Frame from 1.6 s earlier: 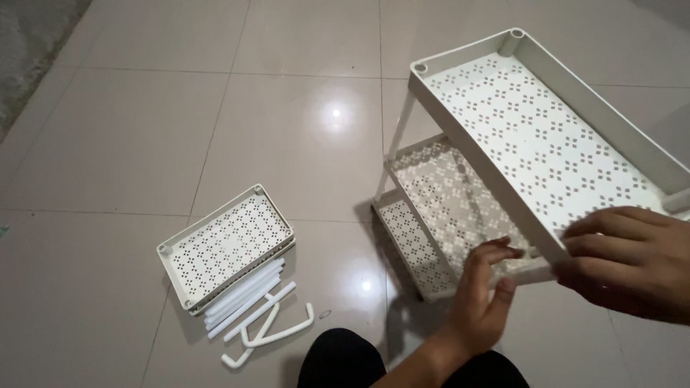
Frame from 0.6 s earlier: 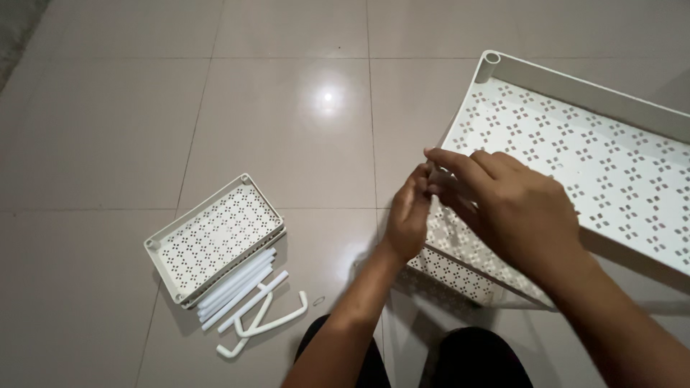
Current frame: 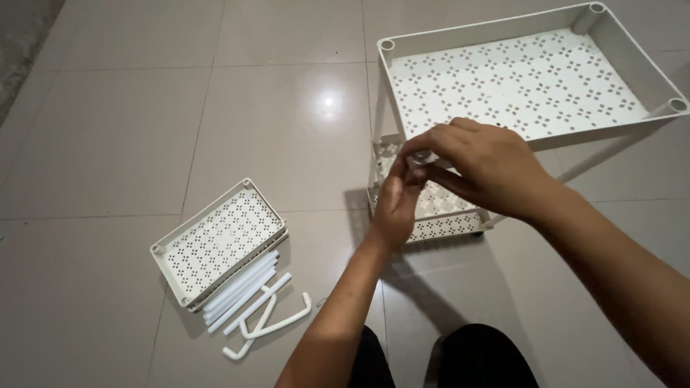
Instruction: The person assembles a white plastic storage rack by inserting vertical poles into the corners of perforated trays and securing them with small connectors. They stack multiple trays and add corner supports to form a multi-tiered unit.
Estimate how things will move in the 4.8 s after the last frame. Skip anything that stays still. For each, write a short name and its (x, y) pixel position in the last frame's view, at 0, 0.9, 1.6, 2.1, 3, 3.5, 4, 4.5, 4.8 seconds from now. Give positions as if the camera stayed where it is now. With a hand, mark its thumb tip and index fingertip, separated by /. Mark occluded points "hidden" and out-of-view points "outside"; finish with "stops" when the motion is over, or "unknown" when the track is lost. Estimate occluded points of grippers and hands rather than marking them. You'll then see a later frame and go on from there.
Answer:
white perforated tray: (517, 86) (516, 81) (543, 85) (601, 100) (519, 77) (510, 81) (518, 88) (529, 93) (556, 62)
white tiered rack base: (437, 205) (439, 202) (422, 185) (482, 204) (424, 170) (415, 162) (421, 161) (431, 167) (447, 175)
white plastic pole: (379, 106) (379, 106) (379, 106) (379, 106) (484, 185) (465, 191) (468, 197) (473, 199) (474, 201)
white plastic pole: (408, 183) (406, 177) (446, 202) (547, 226) stops
left hand: (420, 174)/(421, 144) (418, 174)/(418, 149) (460, 190)/(464, 176) (426, 158)/(427, 141) (458, 190)/(464, 169) (448, 195)/(459, 178) (462, 198)/(462, 202) (474, 202)/(472, 209) (475, 197)/(471, 207)
right hand: (415, 176)/(406, 150) (409, 171)/(404, 146) (455, 197)/(453, 175) (592, 225)/(560, 168) (470, 191)/(453, 164) (438, 198)/(446, 174) (446, 191)/(468, 180) (461, 198)/(483, 185) (491, 129)/(513, 121)

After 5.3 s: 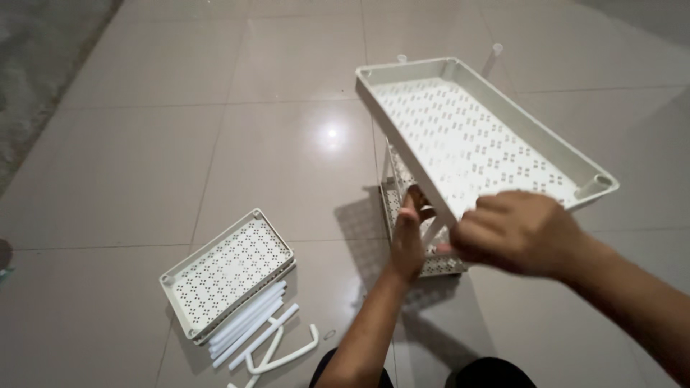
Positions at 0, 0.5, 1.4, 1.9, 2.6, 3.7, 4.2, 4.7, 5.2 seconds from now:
white perforated tray: (474, 145) (360, 171) (254, 268) (239, 273) (237, 259) stops
white tiered rack base: (420, 221) (410, 254) (410, 254) (410, 254) (410, 254) (465, 167) (470, 164) (445, 163) (438, 161)
white plastic pole: (431, 230) hidden hidden hidden hidden (471, 209) (465, 208) (458, 212) (453, 206)
left hand: (404, 210)/(440, 182) (341, 220)/(324, 196) (235, 324)/(219, 323) (213, 332)/(203, 329) (256, 324)/(241, 317) (459, 243)/(432, 208) (453, 240)/(445, 214) (446, 246)/(436, 229) (436, 243)/(429, 225)
right hand: (444, 246)/(476, 232) (439, 294)/(433, 276) (334, 260)/(344, 251) (310, 260)/(318, 250) (360, 265)/(366, 244) (543, 194)/(495, 221) (497, 213)/(459, 204) (500, 162)/(464, 218) (488, 186)/(450, 222)

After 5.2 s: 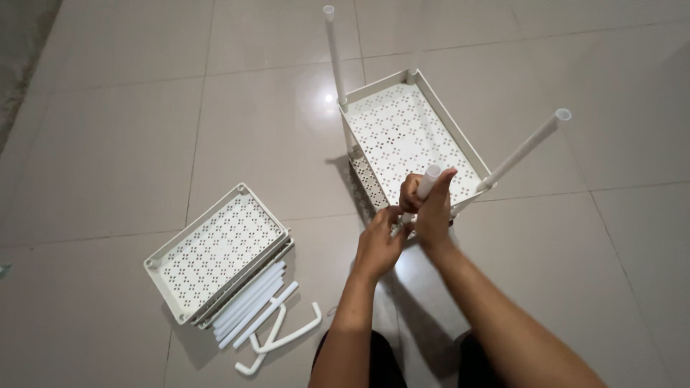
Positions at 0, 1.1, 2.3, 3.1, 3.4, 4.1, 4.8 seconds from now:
white tiered rack base: (410, 145) (421, 149) (401, 203) (401, 203) (401, 203) (401, 203) (413, 150)
white plastic pole: (423, 191) (424, 203) (399, 214) (263, 303) (254, 292) stops
left hand: (407, 224)/(400, 207) (411, 235)/(412, 220) (391, 260)/(391, 254) (255, 326)/(235, 314) (248, 336)/(225, 324) (385, 265)/(378, 239) (486, 201)/(477, 189)
right hand: (454, 173)/(420, 205) (461, 170)/(424, 206) (407, 198)/(402, 219) (312, 275)/(312, 267) (306, 276)/(312, 261) (500, 235)/(504, 227) (523, 128)/(531, 164)

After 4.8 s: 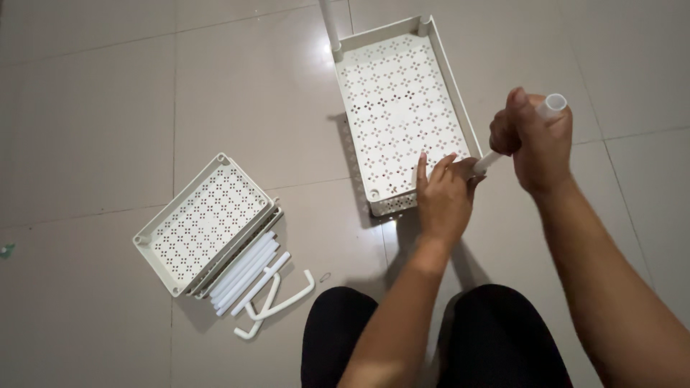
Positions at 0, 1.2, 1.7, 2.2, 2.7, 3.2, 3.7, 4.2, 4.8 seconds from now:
white tiered rack base: (404, 119) (446, 115) (457, 117) (457, 115) (456, 118) (462, 125) (451, 126) (444, 133) (439, 129)
white plastic pole: (515, 137) (508, 182) (509, 191) (504, 189) (501, 199) (502, 197) (488, 201) (424, 210) (394, 189)
left hand: (482, 175)/(472, 163) (477, 213)/(468, 195) (477, 219)/(469, 203) (470, 219)/(464, 201) (465, 221)/(460, 204) (464, 234)/(461, 215) (459, 223)/(471, 202) (441, 224)/(435, 211) (400, 172)/(406, 183)
right hand: (522, 95)/(531, 137) (508, 166)/(500, 183) (516, 171)/(532, 198) (514, 169)/(502, 190) (502, 208)/(492, 200) (518, 186)/(494, 200) (477, 211)/(475, 193) (440, 213)/(447, 201) (420, 208)/(425, 195)

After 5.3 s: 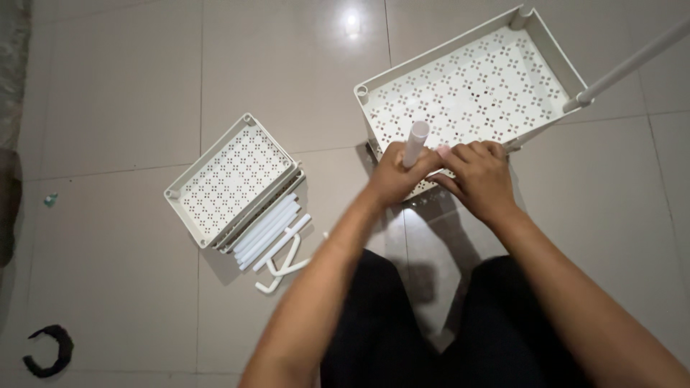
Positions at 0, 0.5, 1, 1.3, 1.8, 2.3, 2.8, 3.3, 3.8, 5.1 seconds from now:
white tiered rack base: (469, 95) (477, 93) (472, 95) (475, 92) (478, 93) (500, 88) (485, 83) (490, 75) (493, 78) (429, 161)
white plastic pole: (413, 151) (412, 145) (396, 147) (397, 140) (399, 146) (427, 138) (425, 141) (439, 145) (447, 145) (316, 230)
left hand: (444, 154)/(434, 174) (437, 137)/(425, 162) (405, 133)/(416, 150) (423, 148)/(396, 144) (419, 166)/(398, 128) (425, 171)/(419, 155) (426, 173)/(420, 157) (435, 172)/(426, 155) (434, 171)/(427, 156) (297, 251)/(297, 245)
right hand: (433, 178)/(440, 154) (435, 175)/(443, 165) (429, 175)/(438, 168) (427, 161)/(435, 133) (451, 88)/(426, 146) (487, 130)/(452, 134) (479, 117)/(448, 125) (527, 69)/(485, 129) (446, 132)/(484, 141) (370, 193)/(367, 188)

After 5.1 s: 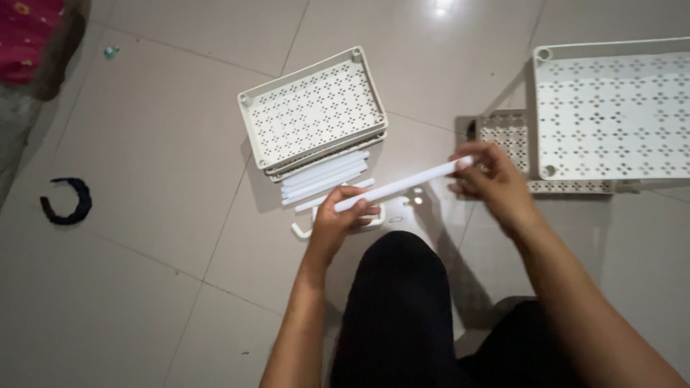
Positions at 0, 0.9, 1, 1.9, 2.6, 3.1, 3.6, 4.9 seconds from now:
white tiered rack base: (604, 121) (604, 121) (604, 121) (661, 64) (570, 89) (591, 70) (608, 77) (599, 65)
white plastic pole: (404, 183) (334, 190) (332, 182) stops
left hand: (363, 200)/(362, 194) (299, 202)/(292, 197) (302, 202)/(295, 197) outside outside (659, 185)/(651, 164) (650, 199)/(651, 175) (652, 196)/(655, 168)
right hand: (464, 165)/(460, 159) (391, 180)/(393, 171) (398, 180)/(397, 173) outside outside outside outside outside

